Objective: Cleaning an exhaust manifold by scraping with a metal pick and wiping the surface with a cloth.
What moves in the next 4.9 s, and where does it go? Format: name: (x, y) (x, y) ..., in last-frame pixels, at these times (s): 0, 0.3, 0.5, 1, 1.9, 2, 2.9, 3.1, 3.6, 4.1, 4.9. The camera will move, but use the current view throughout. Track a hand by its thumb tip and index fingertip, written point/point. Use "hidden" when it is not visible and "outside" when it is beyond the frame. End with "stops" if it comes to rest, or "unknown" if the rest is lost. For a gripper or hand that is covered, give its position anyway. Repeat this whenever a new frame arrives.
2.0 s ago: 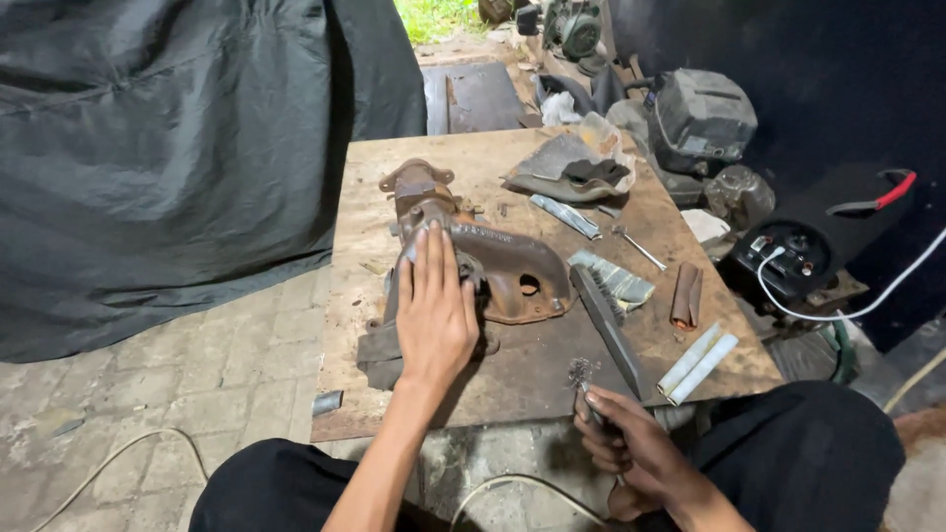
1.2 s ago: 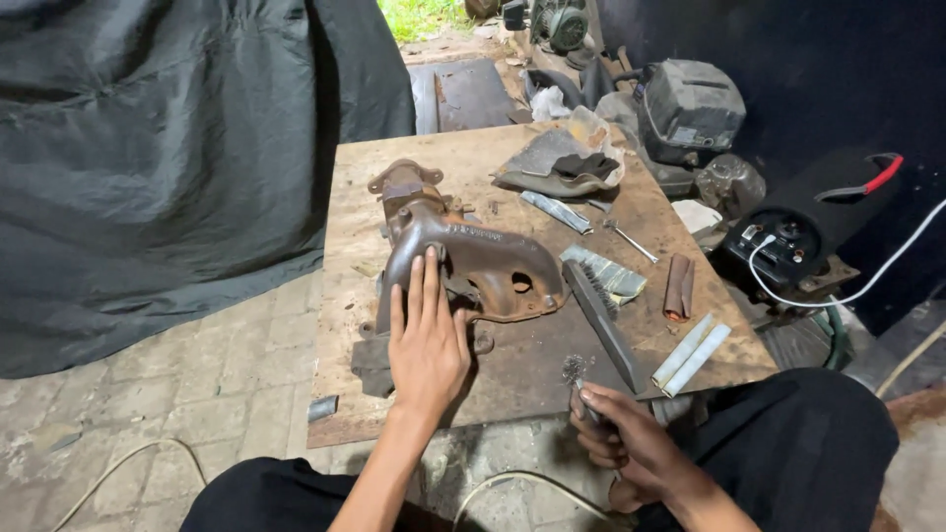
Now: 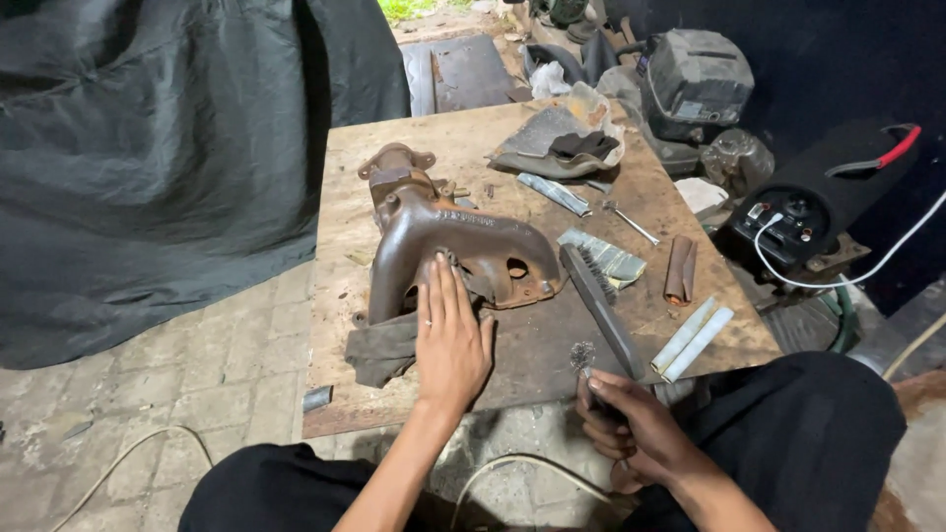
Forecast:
grey-brown cloth rag: (384, 349) (384, 349) (391, 346) (431, 316) (374, 314) (405, 313) (431, 218) (412, 276) (404, 366) (468, 352) (461, 336)
small metal pick with wire bristle tip: (588, 377) (591, 379) (591, 374) (591, 377) (601, 379) (592, 371) (534, 165) (496, 253) (516, 396) (577, 353) (585, 352)
left hand: (492, 319)/(451, 271) (483, 328)/(482, 275) (483, 324)/(487, 294) (416, 315)/(418, 299) (344, 293)/(346, 281) (373, 306)/(380, 287) (380, 285)/(404, 230) (411, 295)/(405, 255) (375, 319)/(388, 302) (417, 364)/(464, 332) (357, 332)/(362, 328)
right hand: (597, 384)/(589, 402) (599, 386)/(590, 407) (599, 384)/(594, 402) (600, 385)/(596, 404) (610, 387)/(599, 409) (581, 391)/(589, 350) (511, 186)/(508, 164) (485, 265)/(481, 254) (515, 419)/(512, 416) (611, 311)/(578, 291) (599, 320)/(584, 322)

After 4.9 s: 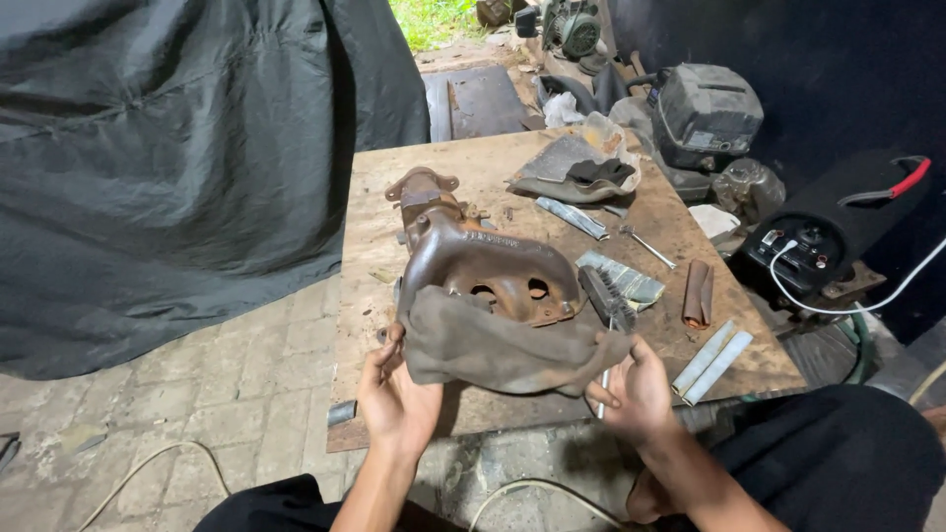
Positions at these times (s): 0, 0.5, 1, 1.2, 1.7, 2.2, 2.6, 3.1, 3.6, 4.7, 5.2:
grey-brown cloth rag: (500, 349) (516, 370) (523, 364) (524, 367) (521, 367) (527, 373) (532, 379) (535, 382) (532, 390) (469, 393) (462, 385)
small metal pick with wire bristle tip: (606, 369) (578, 382) (577, 388) (572, 388) (571, 391) (577, 395) (579, 400) (589, 408) (573, 408) (502, 321) (490, 307)
left hand: (387, 345)/(392, 341) (484, 336)/(450, 290) (515, 321)/(489, 264) (528, 336)/(520, 283) (515, 322)/(483, 268) (504, 337)/(468, 288) (517, 338)/(480, 302) (497, 332)/(470, 299) (506, 349)/(480, 320) (414, 307)/(398, 285) (437, 307)/(405, 273)
right hand: (619, 337)/(605, 339) (594, 357)/(561, 356) (584, 361)/(547, 356) (578, 364)/(550, 365) (578, 368)/(550, 370) (591, 367)/(554, 372) (596, 366)/(545, 366) (608, 372)/(566, 374) (592, 373)/(585, 394) (510, 338)/(504, 314) (506, 326)/(495, 303)

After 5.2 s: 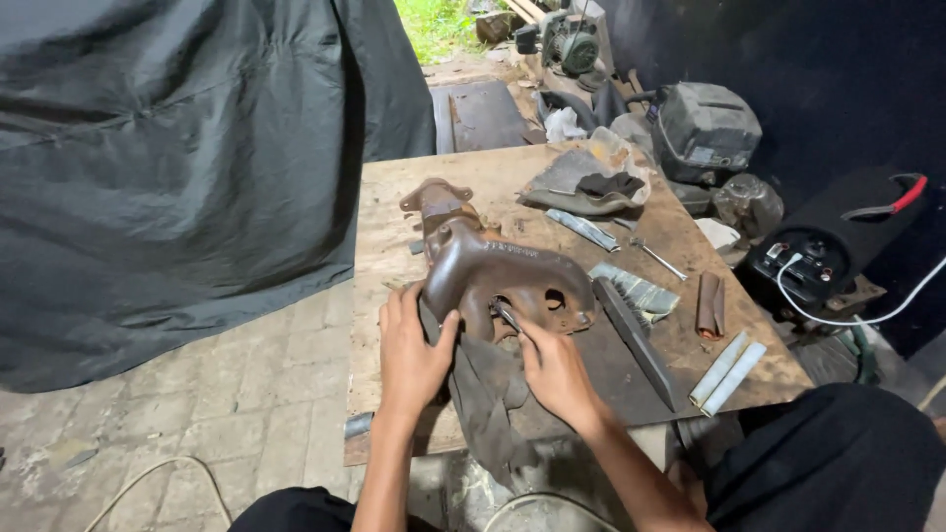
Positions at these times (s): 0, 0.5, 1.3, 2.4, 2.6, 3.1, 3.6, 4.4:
small metal pick with wire bristle tip: (510, 318) (488, 305) (490, 306) (504, 309) (489, 300) (501, 306) (499, 305) (489, 312)
left hand: (459, 317)/(426, 283) (460, 304)/(427, 282) (460, 300)/(425, 284) (460, 302)/(427, 284) (460, 302)/(429, 284) (456, 299)/(425, 283) (439, 297)/(428, 282) (437, 297)/(426, 283)
right hand: (527, 337)/(514, 313) (502, 316)/(485, 294) (499, 320)/(493, 301) (515, 322)/(512, 304) (501, 313)/(496, 289) (509, 319)/(508, 296) (511, 315)/(502, 304) (506, 325)/(487, 314)

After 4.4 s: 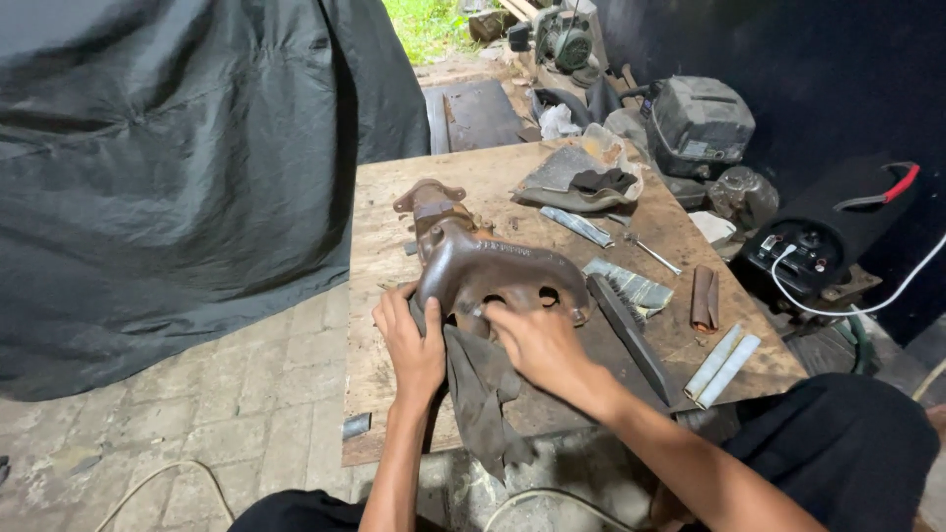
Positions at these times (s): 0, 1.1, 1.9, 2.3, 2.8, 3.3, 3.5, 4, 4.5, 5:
grey-brown cloth rag: (479, 392) (473, 407) (459, 418) (451, 419) (453, 426) (459, 420) (449, 418) (353, 322) (409, 377) (425, 372)
small metal pick with wire bristle tip: (486, 313) (517, 343) (484, 367) (465, 354) (465, 366) (537, 318) (543, 349) (541, 414) (522, 397) (461, 361)
left hand: (434, 299)/(423, 286) (437, 381)/(418, 283) (421, 381)/(430, 291) (433, 358)/(423, 282) (452, 388)/(419, 286) (454, 391)/(422, 292) (422, 374)/(428, 285) (307, 305)/(293, 266) (400, 290)/(414, 291) (407, 295)/(417, 287)
right hand: (504, 326)/(485, 315) (546, 357)/(525, 332) (500, 388)/(484, 353) (483, 377)/(473, 352) (484, 392)/(476, 377) (551, 340)/(546, 318) (558, 367)/(547, 337) (556, 442)/(544, 411) (536, 425)/(526, 387) (488, 399)/(466, 359)

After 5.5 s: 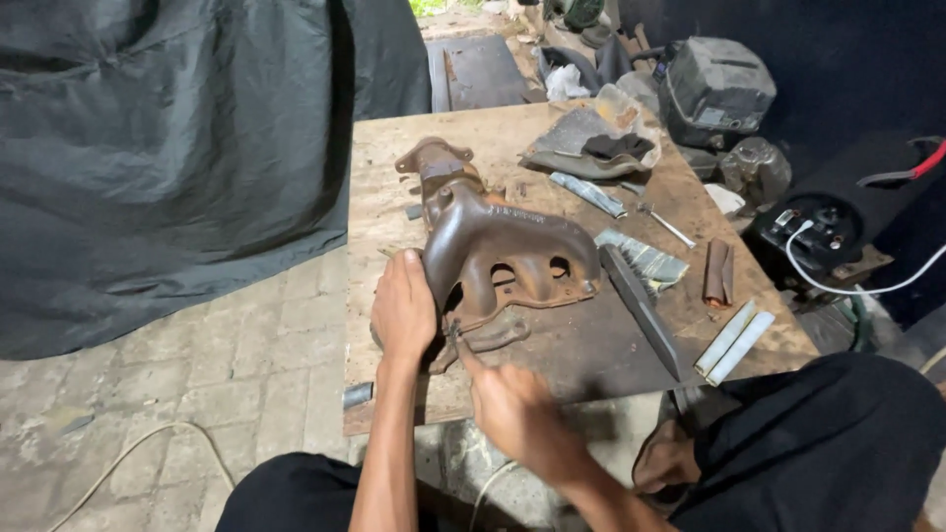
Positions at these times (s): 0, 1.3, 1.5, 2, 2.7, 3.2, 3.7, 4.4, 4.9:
grey-brown cloth rag: (435, 346) (435, 343) (433, 337) (443, 350) (432, 346) (424, 363) (417, 355) (430, 342) (434, 338)
small metal pick with wire bristle tip: (457, 338) (454, 314) (452, 327) (459, 334) (457, 330) (458, 322) (459, 317) (471, 330) (473, 337)
left hand: (409, 259)/(419, 267) (411, 266)/(419, 262) (409, 268)/(412, 268) (418, 273)/(416, 278) (412, 269)/(409, 271) (411, 264)/(416, 276) (420, 282)/(412, 285) (423, 281)/(414, 286) (417, 289)/(409, 275)
right hand: (476, 383)/(459, 346) (482, 359)/(466, 314) (483, 382)/(463, 326) (478, 375)/(462, 333) (486, 384)/(463, 330) (482, 368)/(463, 318) (485, 363)/(469, 319) (488, 358)/(480, 322) (479, 355)/(475, 322)

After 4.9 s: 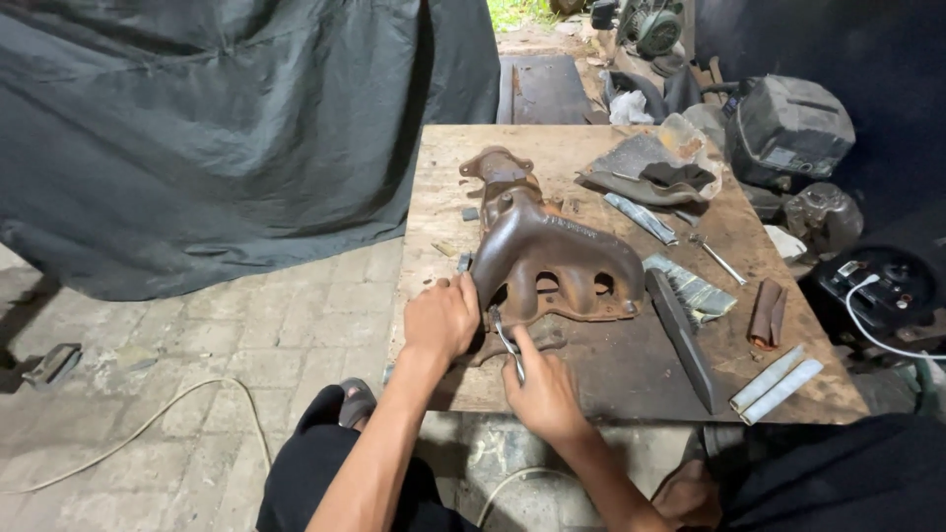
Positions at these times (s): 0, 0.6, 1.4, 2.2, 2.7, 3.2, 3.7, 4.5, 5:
grey-brown cloth rag: (471, 343) (471, 346) (478, 339) (476, 346) (473, 350) (474, 353) (476, 351) (448, 356) (432, 372)
small metal pick with wire bristle tip: (510, 347) (512, 345) (514, 347) (499, 339) (505, 327) (503, 334) (499, 327) (499, 326) (504, 332)
left hand: (462, 293)/(455, 279) (471, 283)/(460, 303) (472, 281)/(464, 305) (471, 284)/(460, 304) (472, 285)/(463, 301) (470, 287)/(461, 310) (472, 281)/(464, 303) (463, 289)/(445, 306) (498, 324)/(534, 281)

